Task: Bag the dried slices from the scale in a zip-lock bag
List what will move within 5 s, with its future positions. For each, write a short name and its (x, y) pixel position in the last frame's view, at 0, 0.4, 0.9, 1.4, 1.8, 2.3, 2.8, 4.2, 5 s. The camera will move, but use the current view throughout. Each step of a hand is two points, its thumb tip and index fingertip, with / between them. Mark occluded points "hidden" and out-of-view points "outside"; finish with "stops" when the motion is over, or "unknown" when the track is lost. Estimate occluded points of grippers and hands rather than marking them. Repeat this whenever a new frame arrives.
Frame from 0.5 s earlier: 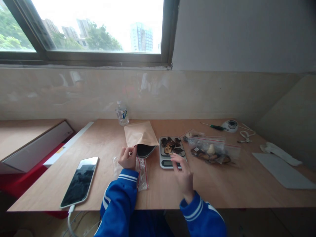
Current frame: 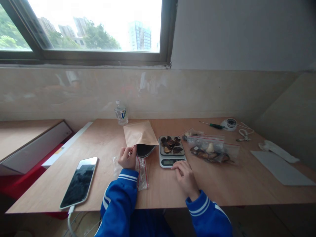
clear zip-lock bag: hidden hidden hidden hidden hidden hidden (141, 172) (153, 161) (158, 165)
left hand: (135, 145)/(134, 150) (135, 145)/(134, 150) (135, 145)/(134, 149) (136, 145)/(135, 152) (136, 147)/(135, 154) (136, 145)/(135, 150) (133, 144)/(132, 141) (146, 160)/(146, 168) (158, 160)/(158, 169)
right hand: (178, 168)/(173, 171) (175, 170)/(170, 174) (155, 173)/(147, 164) (133, 142)/(132, 143) (137, 149)/(135, 149) (149, 158)/(143, 156) (145, 163)/(140, 162) (162, 159)/(163, 165) (171, 149)/(175, 145)

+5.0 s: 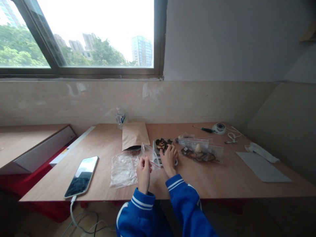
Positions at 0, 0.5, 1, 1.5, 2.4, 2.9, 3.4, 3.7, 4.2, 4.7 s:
bunch of dried slices: (164, 149) (166, 147) (160, 151) (150, 154) hidden hidden hidden hidden hidden hidden
bunch of dried slices: hidden hidden hidden hidden (159, 139) (159, 139) (159, 139) (159, 139) (162, 132) (144, 151)
left hand: (149, 156)/(149, 164) (150, 157)/(150, 165) (152, 158)/(154, 166) (150, 159)/(152, 168) (147, 159)/(149, 167) (145, 160)/(147, 168) (145, 161)/(147, 169) (145, 161)/(147, 169) (146, 160)/(148, 167) (144, 158)/(147, 165)
right hand: (163, 149)/(167, 146) (169, 148)/(167, 147) (164, 151)/(163, 152) (152, 146)/(150, 144) (156, 144)/(155, 144) (155, 139)/(158, 134) unknown

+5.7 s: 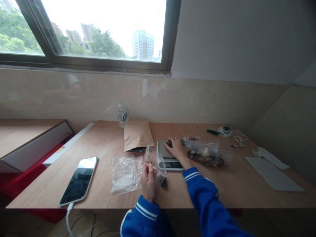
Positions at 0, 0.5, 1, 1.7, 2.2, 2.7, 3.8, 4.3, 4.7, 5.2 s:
clear zip-lock bag: (156, 167) (157, 168) (156, 168) (155, 169) (155, 169) (154, 171) (169, 175) stops
bunch of dried slices: (170, 144) (169, 141) (157, 155) (152, 163) (151, 164) (151, 166) hidden hidden hidden hidden
left hand: (151, 165)/(153, 172) (152, 166)/(154, 172) (152, 166)/(154, 173) (150, 166)/(153, 172) (149, 166)/(151, 174) (148, 167)/(150, 175) (161, 166)/(163, 164) (156, 164)/(157, 165) (152, 163)/(152, 164) (154, 164)/(154, 165)
right hand: (166, 144)/(168, 140) (171, 139)/(171, 138) (157, 149)/(158, 150) (172, 148)/(169, 146) (173, 163)/(169, 162) (176, 160)/(174, 155) (181, 165)/(174, 164) (183, 166)/(180, 167) (185, 165)/(178, 165) (189, 165)/(183, 163)

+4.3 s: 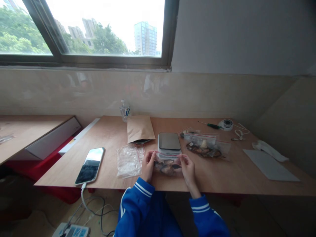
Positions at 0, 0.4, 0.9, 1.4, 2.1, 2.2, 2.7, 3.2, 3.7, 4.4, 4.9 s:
left hand: (155, 153)/(157, 154) (152, 152)/(152, 153) (153, 153)/(154, 154) (153, 153)/(154, 154) (156, 154)/(157, 156) (156, 154)/(156, 155) (159, 155)/(160, 155) (159, 155)/(158, 155) (161, 157)/(160, 156) (165, 161)/(165, 159) (167, 160)/(168, 160)
right hand: (181, 156)/(178, 157) (182, 155)/(177, 155) (186, 155)/(181, 153) (185, 156)/(182, 155) (182, 156)/(180, 155) (182, 156)/(181, 155) (179, 156)/(178, 155) (177, 157)/(176, 156) (176, 158)/(175, 157) (173, 158)/(173, 154) (174, 157)/(171, 162)

